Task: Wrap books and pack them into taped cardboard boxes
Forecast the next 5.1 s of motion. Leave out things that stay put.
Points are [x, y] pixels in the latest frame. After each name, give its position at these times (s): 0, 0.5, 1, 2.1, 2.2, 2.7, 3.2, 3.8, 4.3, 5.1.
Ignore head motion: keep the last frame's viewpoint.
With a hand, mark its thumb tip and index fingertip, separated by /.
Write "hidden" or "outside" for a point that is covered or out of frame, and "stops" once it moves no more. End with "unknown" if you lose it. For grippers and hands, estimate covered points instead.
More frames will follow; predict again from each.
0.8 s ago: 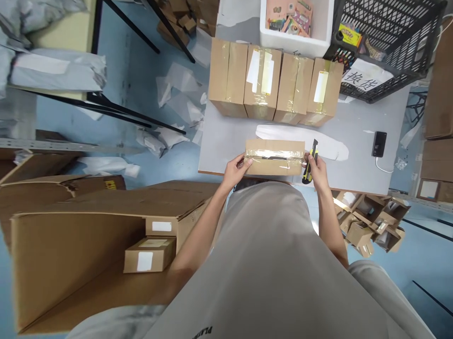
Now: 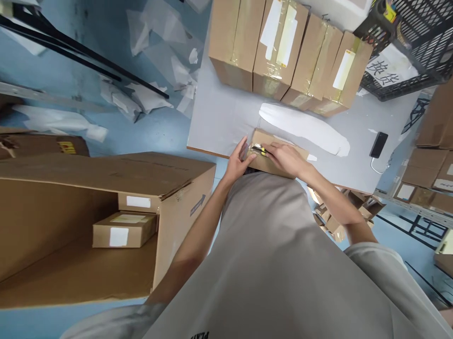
small taped cardboard box: [277, 154] [278, 153] [275, 153] [275, 154] [274, 154] [261, 147] [301, 146] stops
yellow and black utility knife: [262, 151] [260, 148] [266, 148] [339, 168] [329, 168] [302, 160] [336, 147] [291, 161] [287, 158] [289, 169]
left hand: [256, 156]/[248, 136] [257, 154]/[257, 138] [257, 153]/[257, 137] [262, 153]/[254, 138] [261, 152]/[252, 137] [233, 137]/[226, 125] [278, 144]/[277, 131] [291, 140]/[287, 131] [290, 139]/[286, 132] [287, 138]/[285, 132]
right hand: [267, 154]/[260, 150] [266, 151]/[262, 150] [268, 155]/[269, 152] [320, 166]/[321, 168] [323, 170]/[325, 171] [291, 152]/[294, 157] [326, 144]/[327, 148] [292, 167]/[287, 162] [289, 164]/[286, 161] [292, 172]/[288, 170]

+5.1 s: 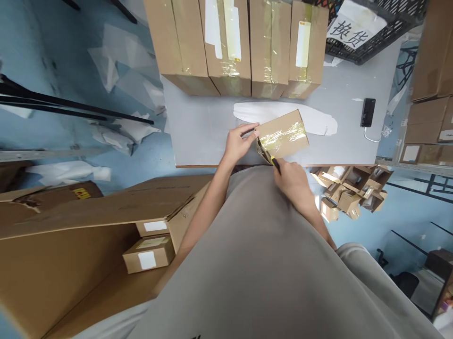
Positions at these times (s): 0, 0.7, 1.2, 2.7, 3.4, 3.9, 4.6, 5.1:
small taped cardboard box: [282, 136] [278, 140] [276, 144] [274, 143] [260, 145] [252, 144] [275, 137] [271, 137]
yellow and black utility knife: [273, 162] [306, 144] [303, 154] [296, 146] [307, 155] [291, 149] [274, 140] [262, 142]
left hand: [261, 131]/[260, 125] [253, 143]/[256, 128] [280, 144]/[279, 128] [277, 143]/[274, 128] [249, 144]/[244, 127] [229, 147]/[220, 131] [256, 147]/[246, 125] [253, 148]/[246, 127]
right hand: [276, 164]/[273, 163] [304, 147]/[301, 143] [301, 156]/[299, 146] [298, 155]/[297, 147] [301, 154]/[298, 156] [281, 142]/[283, 147] [275, 143]/[271, 134] [262, 146]/[258, 139]

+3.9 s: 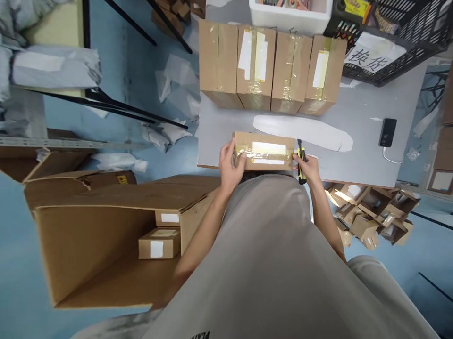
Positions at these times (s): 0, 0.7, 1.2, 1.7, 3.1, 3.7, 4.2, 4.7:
small taped cardboard box: [264, 153] [287, 148] [283, 148] [282, 146] [275, 144] [272, 146] [292, 144] [289, 152]
yellow and black utility knife: [301, 161] [286, 151] [274, 151] [271, 150] [344, 168] [310, 159] [330, 155] [324, 159]
left hand: [243, 153]/[238, 138] [268, 155]/[262, 135] [265, 156]/[262, 136] [265, 155]/[261, 135] [253, 145]/[252, 134] [245, 145]/[243, 148] [268, 144]/[267, 149] [264, 151]/[263, 153]
right hand: [292, 153]/[293, 158] [286, 153]/[284, 145] [273, 155]/[271, 148] [270, 152]/[270, 147] [343, 171]/[340, 168] [300, 150]/[305, 155] [317, 149]/[323, 152] [310, 155]/[318, 154]

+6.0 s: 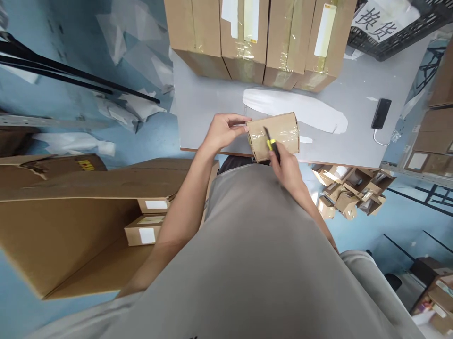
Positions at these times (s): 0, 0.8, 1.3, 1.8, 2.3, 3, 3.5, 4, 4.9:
yellow and black utility knife: [273, 145] [250, 149] [247, 149] [247, 158] [247, 153] [267, 163] [306, 147] [301, 153] [303, 153]
left hand: [256, 129]/[250, 121] [257, 128]/[253, 122] [260, 128]/[255, 124] [254, 130]/[256, 127] [252, 129]/[257, 125] [258, 124]/[260, 120] [253, 150]/[254, 132] [244, 148]/[253, 132] [285, 158]/[294, 147]
right hand: [272, 150]/[268, 140] [257, 156]/[260, 143] [256, 159]/[261, 146] [257, 168]/[261, 160] [258, 167]/[261, 159] [271, 169]/[271, 162] [302, 149]/[299, 151] [298, 156]/[296, 152] [295, 154]/[297, 147]

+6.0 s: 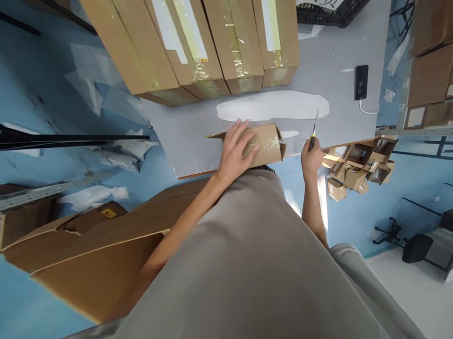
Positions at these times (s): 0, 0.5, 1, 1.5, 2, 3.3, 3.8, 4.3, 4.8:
small taped cardboard box: [251, 145] [255, 142] [257, 134] [257, 130] [234, 137] [236, 115] [221, 125] stops
yellow and black utility knife: hidden [305, 127] [304, 137] stops
green and white picture book: hidden hidden hidden hidden [231, 141] [237, 117] [223, 130] [226, 124] [231, 127]
left hand: [258, 147]/[256, 130] [202, 149]/[204, 148] [238, 150]/[229, 147] [231, 146]/[225, 145] [179, 130]/[177, 131] [201, 120]/[207, 133] [183, 128]/[191, 142] [225, 130]/[220, 118] [230, 133]/[233, 134]

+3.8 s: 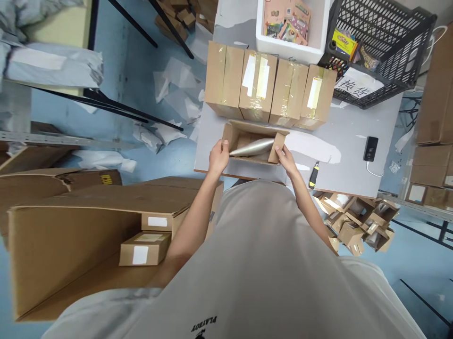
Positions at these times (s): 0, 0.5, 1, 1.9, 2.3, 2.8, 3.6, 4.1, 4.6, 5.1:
small taped cardboard box: [253, 143] [253, 143] [254, 144] [243, 134] [233, 124] [233, 124] [233, 124] [233, 124] hidden hidden
green and white picture book: [253, 147] [258, 144] [258, 147] [265, 125] [282, 137] [262, 130] [297, 121] [270, 144] [302, 138] [287, 137]
translucent wrapping sheet: hidden hidden hidden [266, 124] [283, 135] [290, 128] [323, 132] [320, 131] [244, 128] [225, 132]
left hand: [227, 136]/[225, 148] [255, 148]/[255, 138] [256, 151]/[257, 153] [253, 123]/[252, 125] [262, 131]/[258, 124] [258, 125]/[261, 129] [262, 136]/[264, 121] [254, 131]/[254, 132] [231, 116]/[233, 125] [254, 136]/[259, 134]
right hand: [276, 145]/[276, 142] [279, 149]/[286, 140] [276, 159]/[276, 151] [290, 141]/[286, 140] [291, 141]/[290, 137] [253, 159]/[261, 133] [293, 145]/[290, 137] [284, 145]/[297, 130] [318, 147]/[309, 143] [309, 147]/[300, 142]

